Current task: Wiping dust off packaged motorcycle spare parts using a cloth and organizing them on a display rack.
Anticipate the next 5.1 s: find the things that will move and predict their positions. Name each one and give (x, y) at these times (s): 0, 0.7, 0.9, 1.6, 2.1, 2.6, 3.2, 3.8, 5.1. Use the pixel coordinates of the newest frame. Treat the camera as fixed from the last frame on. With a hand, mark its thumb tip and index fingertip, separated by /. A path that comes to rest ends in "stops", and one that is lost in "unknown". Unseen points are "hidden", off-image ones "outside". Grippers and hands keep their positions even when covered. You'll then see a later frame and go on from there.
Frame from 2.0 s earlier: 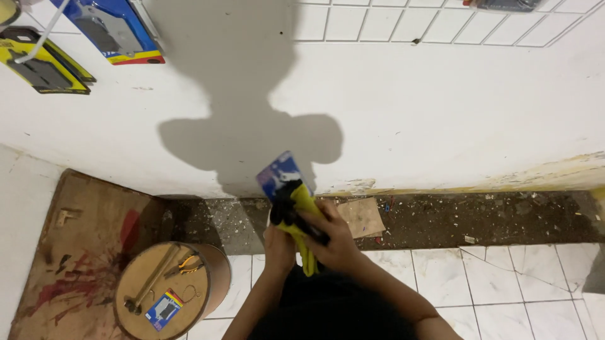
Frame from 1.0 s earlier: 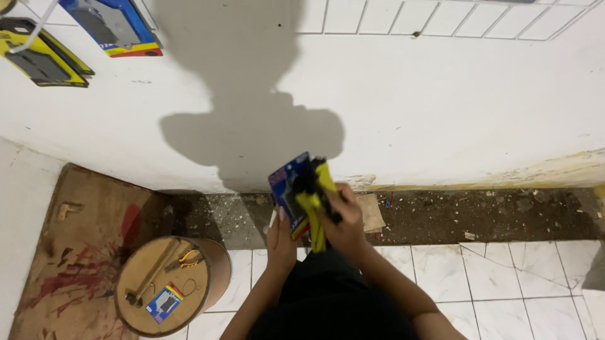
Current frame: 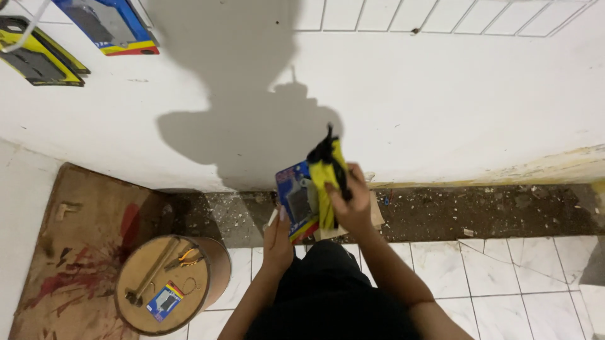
yellow and black cloth: (327, 178) (329, 174) (326, 185) (320, 175) (308, 180) (305, 181) (296, 192) (296, 203) (339, 180)
blue OSK brake pad package: (298, 200) (297, 199) (296, 193) (300, 202) (291, 198) (291, 198) (308, 170) (289, 173) (294, 192)
left hand: (281, 214)/(290, 201) (285, 212)/(293, 197) (285, 209)/(296, 196) (290, 207)/(301, 196) (293, 206)/(304, 198) (292, 210)/(300, 196) (287, 212)/(305, 212) (281, 207)/(292, 200) (276, 203)/(280, 194)
right hand: (327, 183)/(326, 177) (328, 177)/(327, 170) (323, 194)/(325, 178) (322, 181)/(319, 168) (308, 188)/(308, 178) (305, 191)/(302, 179) (297, 199)/(296, 184) (294, 214)/(295, 198) (332, 181)/(334, 181)

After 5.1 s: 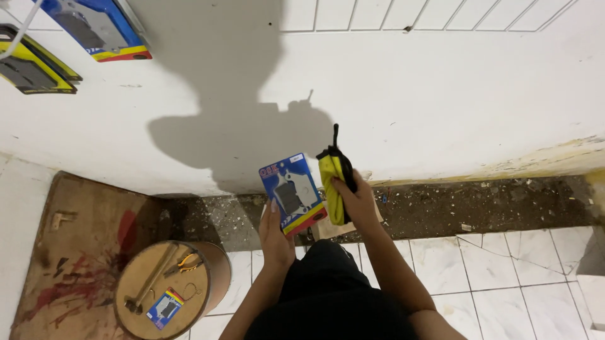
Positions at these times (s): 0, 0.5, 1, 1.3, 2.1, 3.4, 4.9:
yellow and black cloth: (337, 181) (345, 190) (347, 192) (353, 192) (315, 197) (331, 178) (329, 196)
blue OSK brake pad package: (292, 194) (284, 201) (285, 198) (286, 196) (277, 206) (294, 212) (290, 207)
left hand: (274, 205)/(278, 196) (281, 202)/(273, 196) (274, 197)/(278, 198) (287, 199)/(286, 198) (293, 209)/(275, 200) (312, 219)/(300, 208) (297, 212)/(299, 225)
right hand: (330, 182)/(332, 182) (335, 194)/(337, 195) (344, 192)/(347, 193) (350, 192)/(352, 191) (309, 205)/(317, 198) (326, 181)/(336, 181) (325, 198)/(325, 188)

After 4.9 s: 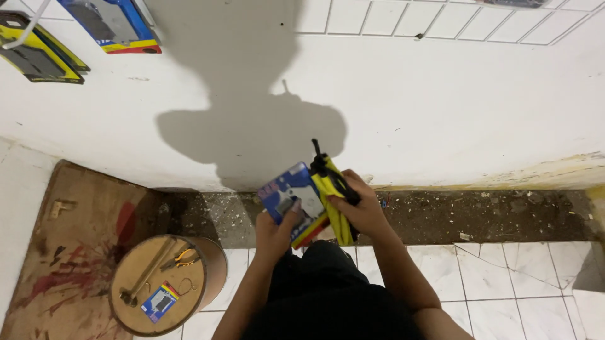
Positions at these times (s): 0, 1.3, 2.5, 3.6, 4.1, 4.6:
yellow and black cloth: (334, 195) (297, 218) (318, 181) (319, 182) (296, 218) (304, 209)
blue OSK brake pad package: (295, 203) (282, 190) (300, 217) (296, 208) (285, 182) (273, 184)
left hand: (301, 209)/(303, 221) (263, 192)/(295, 184) (288, 210)/(309, 207) (282, 189)/(304, 194) (267, 198)/(290, 187) (252, 194)/(272, 167)
right hand: (329, 197)/(330, 187) (293, 230)/(293, 209) (316, 188)/(313, 177) (313, 192)/(313, 181) (301, 231)/(296, 206) (301, 230)/(300, 207)

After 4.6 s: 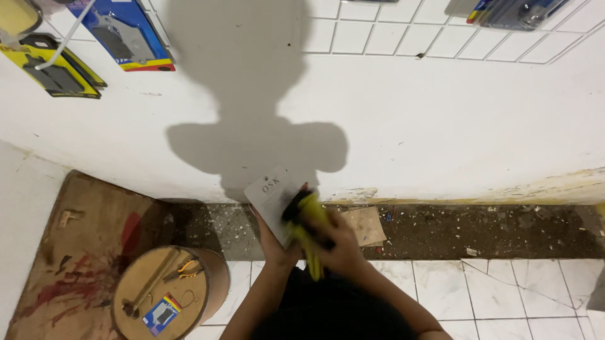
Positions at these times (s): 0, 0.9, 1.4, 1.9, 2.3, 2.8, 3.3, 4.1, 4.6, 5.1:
yellow and black cloth: (307, 227) (302, 236) (302, 231) (317, 204) (306, 214) (323, 196) (310, 209) (296, 218) (314, 202) (317, 205)
blue OSK brake pad package: (276, 200) (276, 199) (289, 198) (293, 221) (289, 228) (297, 221) (296, 230) (294, 237) (291, 219) (291, 215)
left hand: (255, 210)/(275, 183) (290, 226)/(271, 194) (299, 228)/(289, 207) (288, 210)/(303, 205) (276, 213)/(296, 209) (282, 214)/(298, 208) (287, 218)/(303, 213) (291, 219)/(302, 211) (278, 211)/(290, 203) (279, 209)/(280, 204)
right hand: (304, 247)/(303, 224) (301, 252)/(301, 231) (303, 246)/(302, 223) (313, 215)/(313, 197) (304, 229)/(306, 211) (316, 206)/(316, 193) (309, 218)/(310, 203) (298, 227)/(297, 211) (309, 213)/(310, 197) (310, 220)/(314, 202)

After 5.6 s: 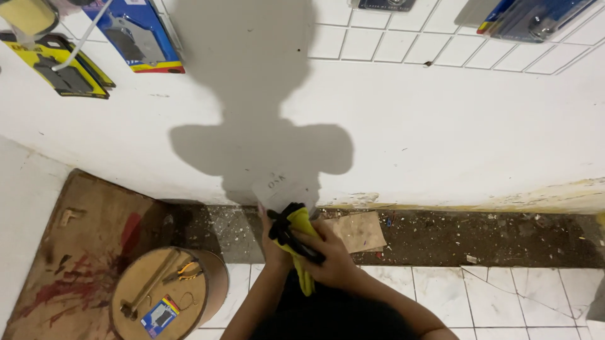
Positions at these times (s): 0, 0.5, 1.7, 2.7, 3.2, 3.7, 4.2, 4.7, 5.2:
yellow and black cloth: (296, 240) (303, 237) (319, 205) (326, 210) (314, 219) (314, 228) (364, 214) (383, 204) (383, 200)
blue OSK brake pad package: (284, 194) (281, 195) (292, 218) (289, 211) (287, 209) (298, 191) (326, 172) (430, 48) (422, 9)
left hand: (291, 218)/(270, 202) (291, 218)/(268, 202) (276, 222)/(280, 205) (297, 247)/(275, 217) (275, 221)/(284, 208) (300, 215)/(308, 199) (344, 194)/(318, 145) (438, 85)/(398, 8) (431, 41)/outside
right hand: (295, 256)/(292, 234) (302, 251)/(300, 228) (314, 215)/(316, 197) (319, 218)/(322, 203) (312, 225)/(314, 207) (309, 233)/(312, 214) (363, 222)/(359, 211) (381, 215)/(381, 194) (381, 211)/(380, 191)

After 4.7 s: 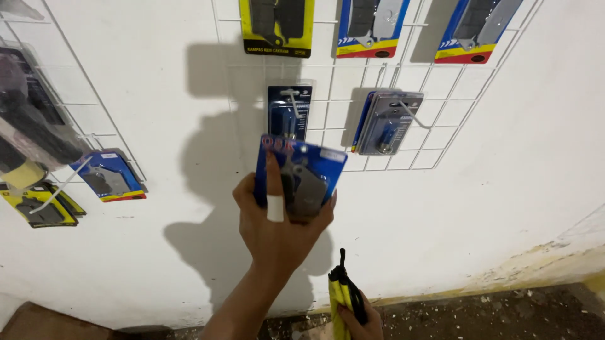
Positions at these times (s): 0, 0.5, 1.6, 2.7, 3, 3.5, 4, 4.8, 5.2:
yellow and black cloth: (345, 300) (346, 296) (350, 302) (356, 304) (364, 302) (370, 305) (369, 306) (368, 312) (402, 300)
blue OSK brake pad package: (301, 179) (287, 158) (280, 156) (284, 115) stops
dark blue light bulb blister pack: (390, 123) (390, 123) (390, 123) (390, 123) (390, 123) (390, 123) (386, 126) (417, 157) (397, 228)
left hand: (328, 199)/(269, 159) (314, 170)/(256, 136) (308, 171)/(246, 133) (306, 128)/(258, 98) (315, 122)/(258, 111) (386, 147)/(342, 129) (383, 151)/(348, 132) (402, 184)/(372, 162) (368, 247)/(364, 222)
right hand: (343, 313)/(343, 289) (345, 309)/(343, 286) (350, 312)/(350, 291) (354, 316)/(354, 291) (363, 315)/(363, 294) (368, 315)/(369, 296) (369, 317)/(369, 299) (368, 323)/(369, 303) (399, 302)/(397, 289)

